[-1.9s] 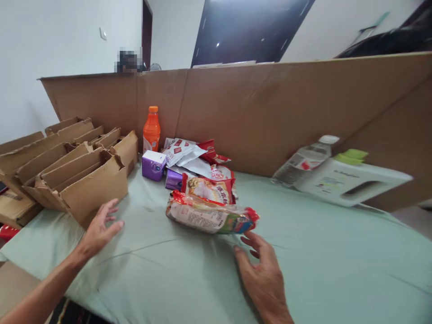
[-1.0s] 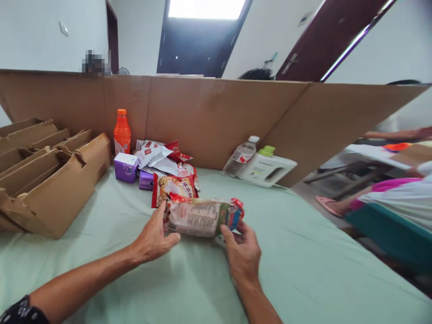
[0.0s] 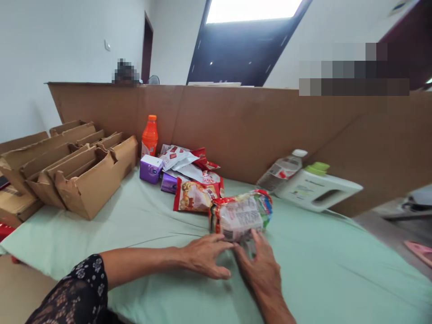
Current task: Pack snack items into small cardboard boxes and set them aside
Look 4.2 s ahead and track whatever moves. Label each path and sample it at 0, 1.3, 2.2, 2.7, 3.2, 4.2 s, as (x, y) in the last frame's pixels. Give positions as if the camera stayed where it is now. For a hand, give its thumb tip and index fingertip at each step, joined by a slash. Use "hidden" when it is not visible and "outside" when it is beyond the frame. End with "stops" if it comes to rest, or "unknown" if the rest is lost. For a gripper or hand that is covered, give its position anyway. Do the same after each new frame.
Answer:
small cardboard box: (89, 184) (89, 184) (146, 233) (169, 241) (160, 235) (164, 228)
purple tissue pack: (151, 168) (151, 168) (151, 168) (151, 168) (151, 168) (202, 158)
right hand: (235, 241)/(247, 229) (174, 256)/(170, 243) (205, 251)/(201, 242) (215, 263)/(205, 239) (199, 217)/(191, 209) (191, 190)/(201, 149)

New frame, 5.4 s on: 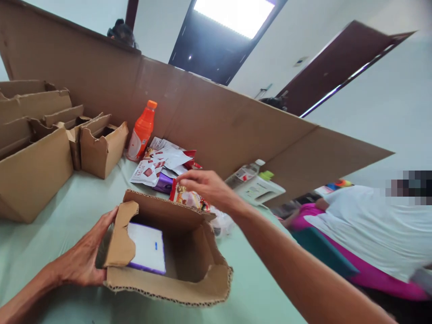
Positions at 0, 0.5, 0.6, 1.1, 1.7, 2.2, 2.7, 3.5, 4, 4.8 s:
small cardboard box: (169, 250) (169, 253) (169, 252) (167, 252) (160, 245) (162, 243) (157, 244) (169, 247) (168, 242) (163, 238)
purple tissue pack: (163, 184) hidden hidden hidden (169, 187) (166, 186) (216, 234) (181, 251) (185, 260) (197, 253)
left hand: (117, 277)/(116, 211) (111, 281)/(111, 213) (111, 285)/(112, 214) (113, 277)/(113, 212) (110, 274)/(115, 207) (113, 275)/(117, 206) (116, 269)/(118, 204) (116, 276)/(119, 206) (120, 270)/(121, 206) (117, 269)/(127, 232)
right hand: (181, 182)/(175, 186) (156, 185)/(146, 185) (155, 185)/(149, 183) (154, 186)/(151, 191) (186, 184)/(177, 184) (170, 197)/(168, 178) (240, 257)/(236, 197) (191, 267)/(176, 253) (171, 257)/(151, 252) (230, 254)/(216, 247)

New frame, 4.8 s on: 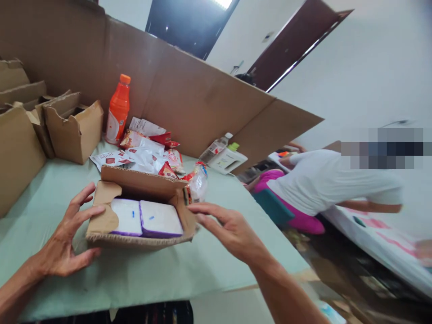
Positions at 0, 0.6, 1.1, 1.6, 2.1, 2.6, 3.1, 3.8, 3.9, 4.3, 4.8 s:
large clear and red snack bag: (197, 183) (197, 183) (197, 183) (197, 183) (197, 183) (197, 183) (190, 180) (192, 175) stops
small cardboard box: (142, 212) (137, 215) (127, 213) (168, 258) (264, 201) (252, 172) (256, 178) stops
white sachet with brown squares: (109, 159) (109, 159) (109, 159) (109, 159) (109, 159) (109, 159) (109, 159) (109, 159) (112, 160) (120, 126) (162, 156)
left hand: (99, 245)/(104, 210) (99, 209)/(89, 178) (89, 209)/(100, 196) unknown
right hand: (196, 212)/(186, 210) (178, 194)/(165, 178) (157, 246)/(144, 202) (220, 304)/(201, 259) (283, 210)/(284, 202) (261, 172)/(268, 169) (190, 201)/(195, 186) (196, 217)/(192, 211) stops

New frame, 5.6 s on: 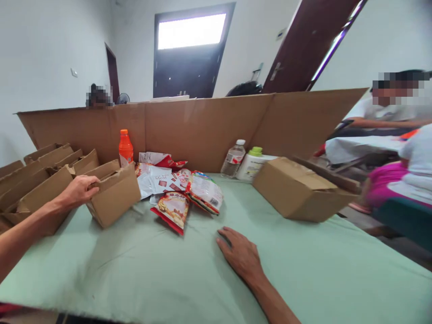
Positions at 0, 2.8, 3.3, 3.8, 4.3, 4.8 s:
large clear and red snack bag: (205, 193) (230, 199) (247, 239) (194, 245) (139, 251) (126, 244)
small cardboard box: (113, 193) hidden (134, 257) (137, 256) (136, 264) (134, 259)
right hand: (220, 238)/(216, 232) (236, 198)/(235, 196) (259, 248)/(269, 242) unknown

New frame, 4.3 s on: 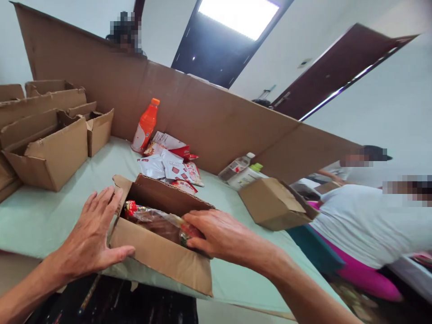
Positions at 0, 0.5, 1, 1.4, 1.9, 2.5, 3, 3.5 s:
large clear and red snack bag: (157, 223) (147, 215) (169, 215) stops
small cardboard box: (164, 236) (165, 232) (169, 226) (173, 216) (167, 219) (183, 211) (175, 217) (186, 208)
left hand: (131, 243)/(123, 191) (109, 229)/(100, 184) (127, 232)/(140, 201) (133, 215)/(145, 200) (125, 216)/(143, 214) (139, 214)/(150, 211) (138, 216)/(150, 213) (146, 205)/(154, 183)
right hand: (192, 235)/(193, 239) (174, 223)/(167, 221) (192, 207)/(174, 201) (219, 216)/(200, 202) (213, 220)/(207, 209) (225, 215)/(220, 207) (214, 222)/(200, 217) (230, 215)/(222, 196)

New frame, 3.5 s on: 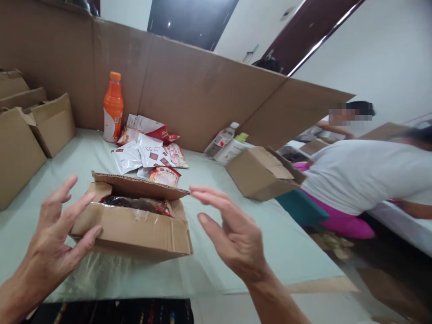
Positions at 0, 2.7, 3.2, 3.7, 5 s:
small cardboard box: (135, 221) hidden (327, 221) stops
small cardboard box: (19, 155) (19, 155) outside (135, 214) hidden
red snack bag: (164, 177) hidden (177, 168) (180, 168) (183, 166)
left hand: (93, 221)/(95, 192) (149, 277)/(148, 248) outside (83, 226)/(105, 217) unknown

